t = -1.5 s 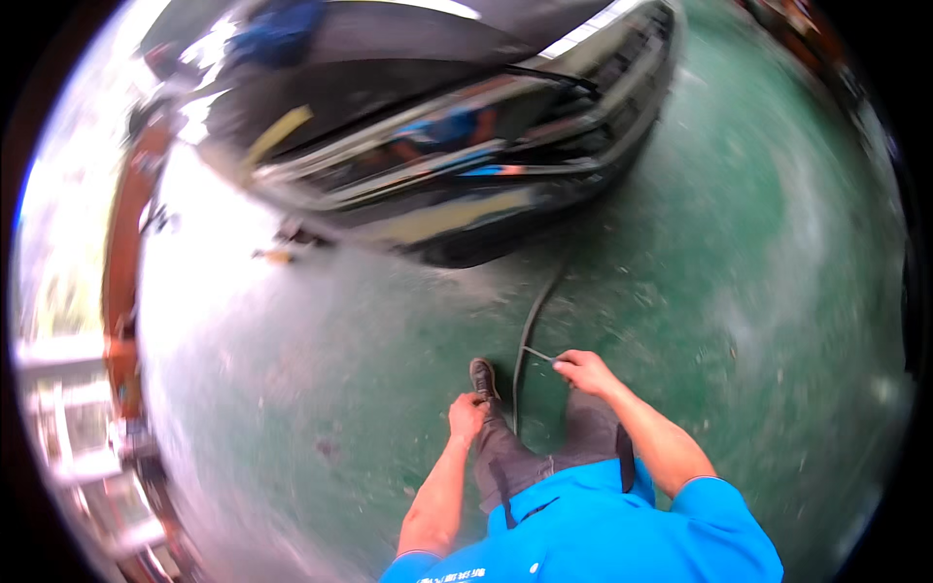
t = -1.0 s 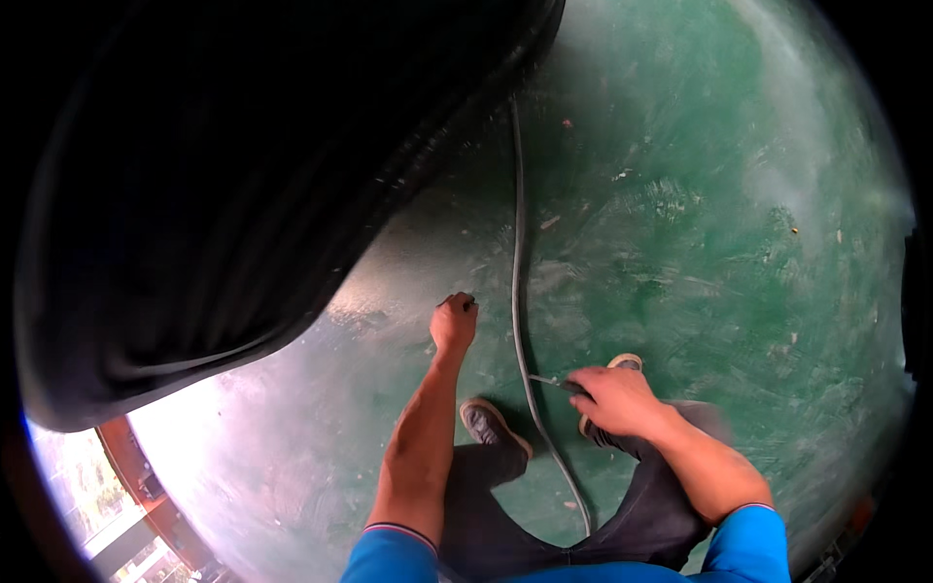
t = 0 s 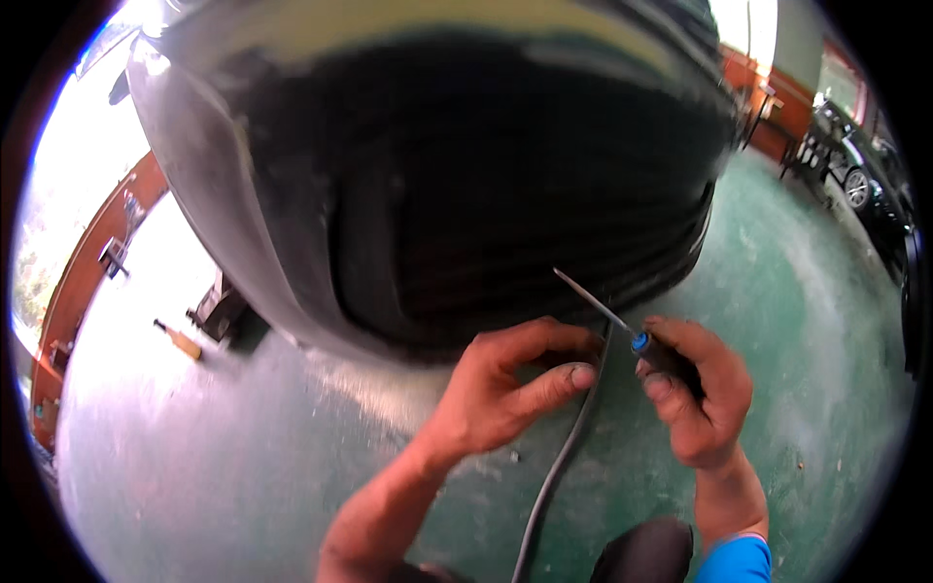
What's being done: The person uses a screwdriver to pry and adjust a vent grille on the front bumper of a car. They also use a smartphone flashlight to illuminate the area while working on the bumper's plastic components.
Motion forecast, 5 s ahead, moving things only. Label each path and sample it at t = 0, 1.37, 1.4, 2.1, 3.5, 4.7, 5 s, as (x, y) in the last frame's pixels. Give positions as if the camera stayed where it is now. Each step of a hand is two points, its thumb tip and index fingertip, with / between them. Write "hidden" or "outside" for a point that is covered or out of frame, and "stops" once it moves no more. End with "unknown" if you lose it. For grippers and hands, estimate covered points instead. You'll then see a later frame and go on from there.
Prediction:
screwdriver with black and blue handle: (639, 341) (577, 195) (576, 195) (523, 194) (551, 184) (524, 160) (546, 188)
left hand: (587, 382)/(590, 343) (432, 276)/(437, 255) (432, 276)/(437, 255) (440, 280)/(444, 250) (498, 149)/(540, 157) (451, 149)/(481, 145) (404, 161)/(407, 136)
right hand: (649, 381)/(651, 325) (592, 255)/(583, 179) (590, 256)/(580, 180) (535, 252)/(539, 159) (567, 235)/(550, 152) (546, 203)/(523, 130) (557, 226)/(541, 145)

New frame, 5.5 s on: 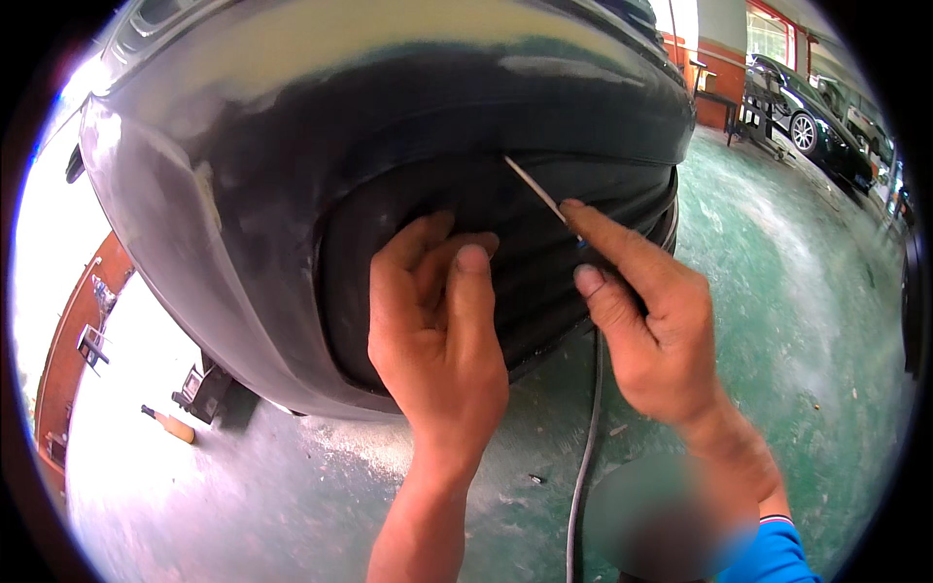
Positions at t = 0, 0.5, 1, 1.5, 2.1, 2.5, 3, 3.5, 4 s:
screwdriver with black and blue handle: (577, 239) (559, 246) (596, 210) (588, 209) (578, 204) (544, 170) (543, 171) (564, 235) (553, 205)
left hand: (466, 248)/(441, 218) (468, 255)/(434, 222) (468, 259)/(437, 225) (454, 251)/(434, 229) (456, 260)/(434, 238) (457, 259)/(434, 237) (473, 240)/(447, 225) (476, 256)/(444, 231) (482, 247)/(476, 223)
right hand: (593, 275)/(577, 213) (567, 279)/(553, 223) (606, 241)/(575, 188) (606, 229)/(555, 179) (594, 244)/(557, 185) (604, 214)/(561, 161) (604, 217)/(557, 155) (569, 259)/(537, 207) (587, 257)/(559, 190)

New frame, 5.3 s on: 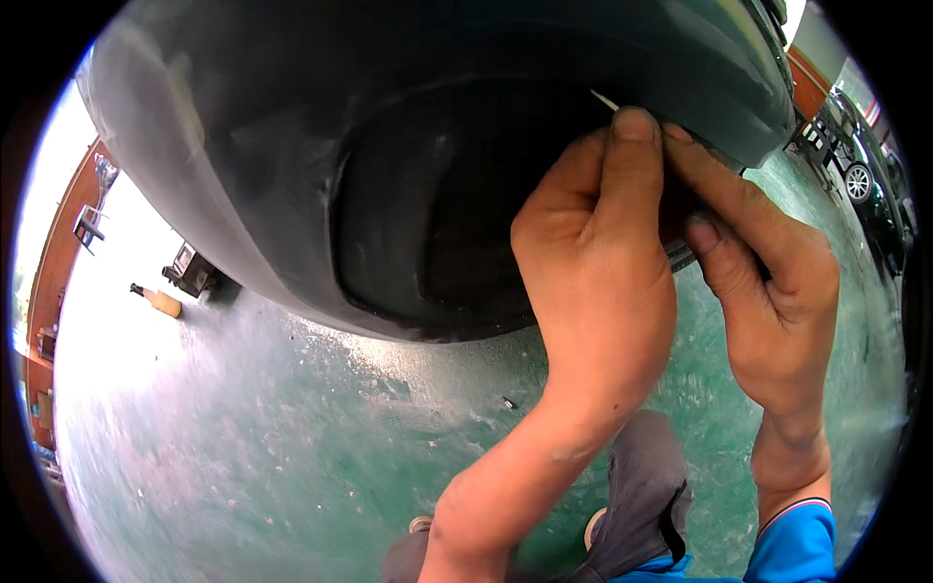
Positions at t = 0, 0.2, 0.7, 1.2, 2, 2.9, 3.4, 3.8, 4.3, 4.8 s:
screwdriver with black and blue handle: (606, 102) (697, 208) (628, 108) (615, 118) (697, 177) (689, 147) (684, 169) (644, 147) (650, 131) (636, 125)
left hand: (620, 115)/(669, 182) (624, 115)/(671, 183) (635, 129)/(670, 180) (625, 132)/(672, 159) (605, 122)/(655, 151) (595, 163)/(619, 166) (579, 194)/(592, 188) (582, 186)/(588, 176) (589, 170)/(596, 176) (536, 168)/(515, 185)
right hand: (699, 221)/(672, 132) (697, 233)/(674, 144) (673, 235)/(665, 155) (685, 236)/(665, 154) (712, 201)/(672, 126) (727, 176)/(670, 128) (713, 219)/(660, 148) (706, 217)/(676, 145) (728, 195)/(671, 125) (719, 188)/(661, 123)

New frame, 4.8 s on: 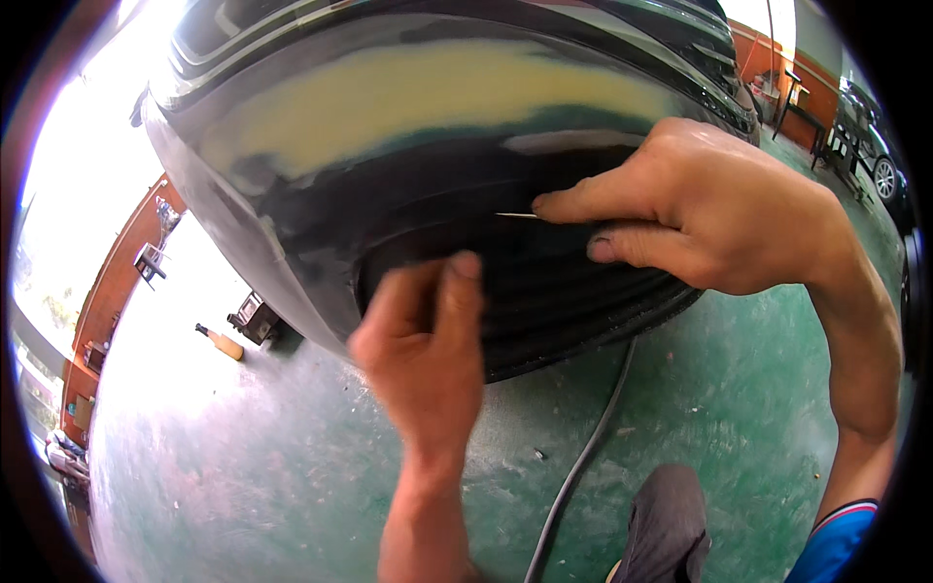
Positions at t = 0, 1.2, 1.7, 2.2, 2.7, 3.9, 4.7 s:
screwdriver with black and blue handle: (534, 216) (548, 260) (528, 274) (530, 302) (569, 303) (512, 295) (476, 293)
left hand: (472, 258)/(469, 268) (433, 218)/(405, 259) (454, 212)/(414, 250) (457, 217)/(415, 254) (458, 215)/(404, 252) (439, 220)/(393, 265) (426, 223)/(380, 271)
right hand: (613, 247)/(558, 207) (562, 289)/(573, 283) (538, 280)/(508, 324) (510, 319)/(513, 317) (563, 337)/(551, 300) (522, 296)/(494, 312) (484, 299)/(449, 342)

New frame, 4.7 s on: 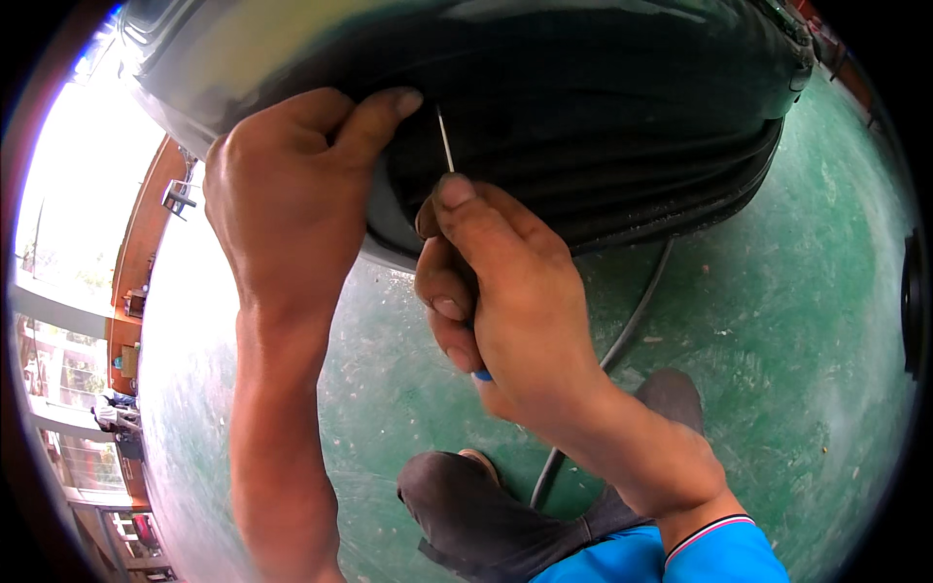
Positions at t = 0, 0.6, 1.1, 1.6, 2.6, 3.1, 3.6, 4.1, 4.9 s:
screwdriver with black and blue handle: (450, 172) (447, 191) (439, 176) (426, 183) (434, 164) (488, 155) (535, 151) (511, 168) (501, 172)
left hand: (397, 100)/(353, 158) (425, 93)/(357, 126) (435, 91)/(363, 108) (453, 88)/(383, 116) (432, 98)/(395, 108) (422, 224)/(428, 214) (437, 216)/(451, 215) (443, 209)/(458, 210) (398, 184)/(443, 210)
right hand: (459, 178)/(422, 229) (436, 205)/(425, 245) (436, 198)/(415, 245) (422, 201)/(399, 238) (440, 180)/(407, 217) (492, 187)/(490, 201) (527, 179)/(541, 165) (508, 181)/(501, 111) (495, 192)/(482, 124)

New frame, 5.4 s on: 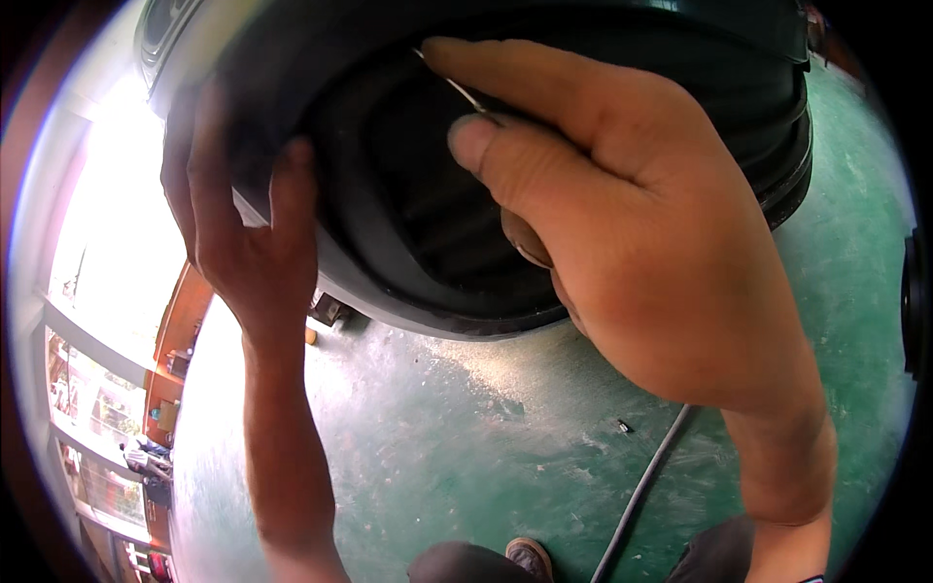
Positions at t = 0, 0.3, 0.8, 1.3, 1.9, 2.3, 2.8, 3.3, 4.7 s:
screwdriver with black and blue handle: (478, 108) (488, 119) (425, 107) (374, 102) (409, 91) (389, 98) hidden hidden hidden
left hand: (287, 143)/(219, 85) (274, 97)/(237, 20) (247, 17)/outside (417, 553)/(410, 542) outside outside outside outside outside
right hand: (450, 136)/(430, 95) (453, 166)/(433, 118) (489, 205)/(469, 161) (446, 205)/(414, 117) (466, 173)/(431, 113) (453, 173)/(420, 110) (478, 195)/(409, 140) (464, 191)/(403, 131) (507, 122)/(466, 79)

